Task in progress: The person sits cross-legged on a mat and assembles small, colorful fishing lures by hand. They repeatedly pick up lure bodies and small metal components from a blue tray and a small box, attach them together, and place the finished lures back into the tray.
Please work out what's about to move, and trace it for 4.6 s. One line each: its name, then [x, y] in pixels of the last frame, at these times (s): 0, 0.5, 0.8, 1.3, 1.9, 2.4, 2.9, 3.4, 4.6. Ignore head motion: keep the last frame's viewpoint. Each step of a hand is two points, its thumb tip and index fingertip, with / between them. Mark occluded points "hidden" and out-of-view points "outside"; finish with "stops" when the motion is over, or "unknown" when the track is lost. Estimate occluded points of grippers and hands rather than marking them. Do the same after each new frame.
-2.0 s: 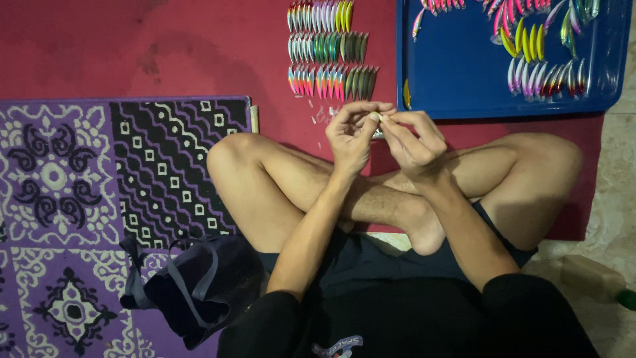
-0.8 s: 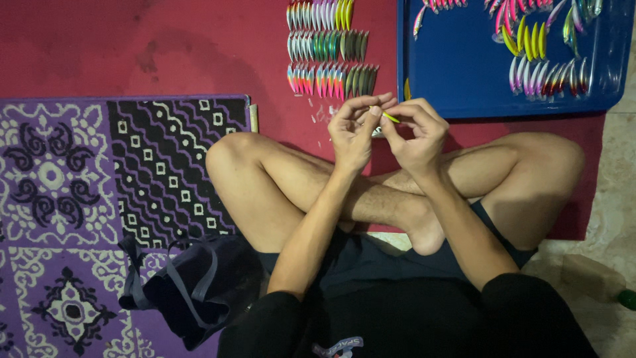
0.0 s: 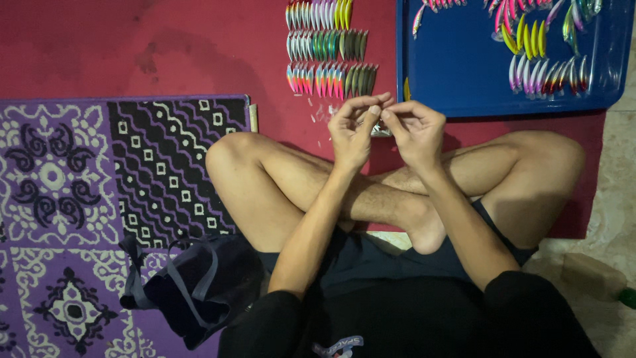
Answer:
yellow fishing lure: [384, 111] [378, 107] [376, 108] [375, 105] [377, 111] [378, 111] [380, 110] [378, 107] outside
left hand: [379, 106]/[379, 98] [369, 97]/[376, 89] [369, 97]/[377, 90] [370, 96]/[379, 88] [382, 120]/[385, 84] [381, 108]/[385, 83] [379, 105]/[385, 83] [376, 104]/[381, 80] [344, 82]/[342, 73]
right hand: [382, 110]/[384, 105] [383, 112]/[386, 103] [381, 112]/[377, 111] [385, 112]/[375, 110] [380, 118]/[379, 117] [374, 119]/[382, 116] [379, 119]/[382, 116] [379, 115]/[383, 116] [353, 10]/outside

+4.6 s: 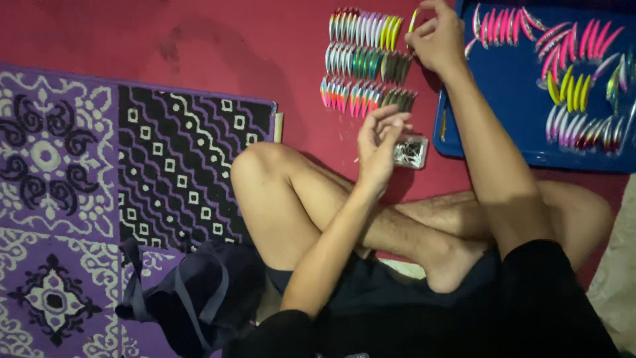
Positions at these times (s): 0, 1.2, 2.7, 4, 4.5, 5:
yellow fishing lure: [412, 24] [407, 24] [409, 133] [403, 32] [406, 37] [406, 37]
yellow fishing lure: [443, 124] [443, 124] [443, 124] [443, 124] [443, 124] [457, 123]
left hand: [399, 121]/[396, 109] [406, 124]/[405, 115] [381, 109]/[381, 102] [379, 103]/[380, 100] [374, 101]/[384, 105] [393, 144]/[409, 141]
right hand: [408, 37]/[416, 9] [401, 35]/[412, 14] [411, 150]/[410, 119] [396, 41]/[405, 17] [443, 41]/[444, 54] [457, 133]/[459, 117]

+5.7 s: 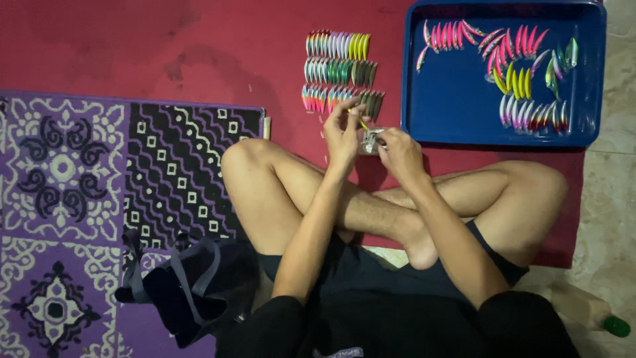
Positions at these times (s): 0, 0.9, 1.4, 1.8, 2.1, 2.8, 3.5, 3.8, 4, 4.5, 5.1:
yellow fishing lure: [365, 125] [370, 130] [381, 135] [383, 135] [385, 135] [377, 134] [385, 133] [388, 134] [393, 136] [397, 136] [399, 134]
left hand: [354, 108]/[358, 97] [385, 129]/[383, 125] [385, 134]/[388, 130] [384, 136]/[383, 135] [387, 137]/[387, 134] [385, 136]/[385, 133] [387, 133]/[386, 133] [388, 131]/[389, 131] [358, 120]/[355, 119] [333, 124]/[334, 121] [349, 131]/[362, 120]
right hand: [380, 146]/[378, 138] [387, 135]/[392, 120] [388, 132]/[397, 121] [393, 127]/[394, 122] [392, 128]/[388, 126] [389, 133]/[384, 131] [391, 133]/[387, 129] [391, 135]/[389, 129] [391, 135]/[390, 130] [393, 132]/[392, 127] [395, 130]/[394, 124]

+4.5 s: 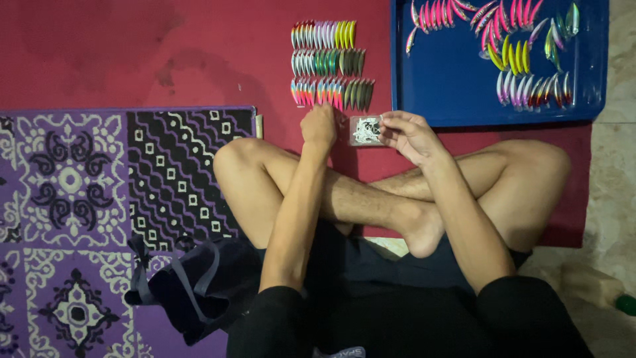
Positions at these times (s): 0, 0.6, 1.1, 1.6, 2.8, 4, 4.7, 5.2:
yellow fishing lure: [383, 125] [384, 123] [382, 124] [376, 124] [372, 118] [373, 116] [372, 121] [372, 122]
left hand: [325, 117]/[326, 113] [338, 123]/[351, 111] [332, 126]/[333, 123] [374, 123]/[373, 103] [369, 118]/[369, 104] stops

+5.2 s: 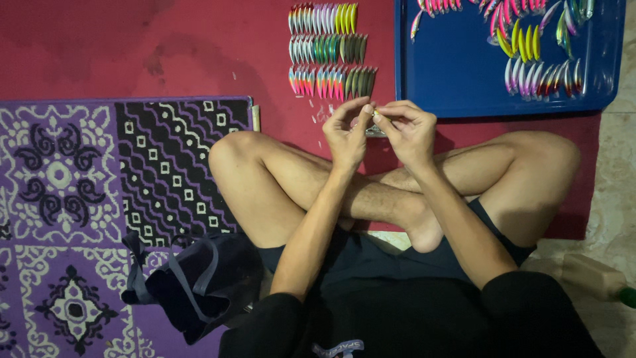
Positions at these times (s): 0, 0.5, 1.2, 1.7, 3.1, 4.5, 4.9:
yellow fishing lure: [376, 114] [374, 106] [377, 109] [377, 109] [373, 105] [356, 18] [356, 17]
left hand: [372, 105]/[367, 95] [366, 104]/[370, 90] [375, 105]/[371, 94] [375, 106]/[369, 98] [378, 109]/[369, 85] [348, 82]/[346, 77] [349, 81]/[348, 76]
right hand: [374, 115]/[379, 108] [379, 110]/[381, 104] [376, 113]/[379, 108] [376, 111]/[380, 108] [374, 120]/[377, 106] [352, 26]/outside [351, 23]/[356, 1]

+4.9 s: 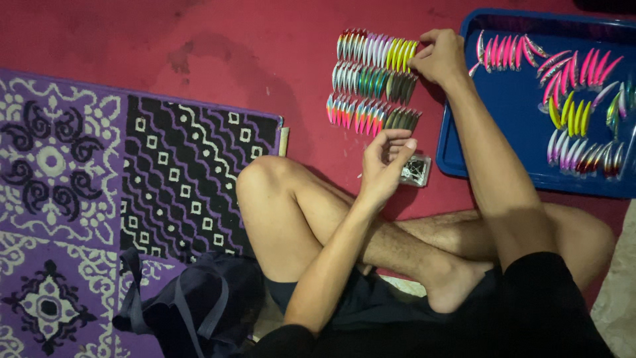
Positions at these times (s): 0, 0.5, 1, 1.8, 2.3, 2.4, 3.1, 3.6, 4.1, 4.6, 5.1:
pink fishing lure: [473, 70] [473, 70] [468, 104] [425, 162] [403, 159] [404, 160] [404, 163] [407, 160] [412, 162] [413, 166] [421, 168]
left hand: [413, 142]/[410, 134] [397, 144]/[405, 137] [410, 156]/[412, 144] [429, 166]/[424, 145] [408, 159]/[409, 147] [411, 160]/[414, 147] [413, 165]/[422, 153] [410, 169]/[416, 155] [419, 174]/[418, 154] [436, 192]/[437, 171] [443, 191]/[445, 187]
right hand: [409, 63]/[418, 40] [511, 66]/[503, 57] [473, 119]/[482, 103] [425, 180]/[435, 176] [414, 183]/[411, 173] [418, 184]/[414, 176] [426, 181]/[418, 172] [426, 181]/[418, 172] [426, 182]/[421, 166] [433, 176]/[443, 161] [440, 177]/[444, 165]

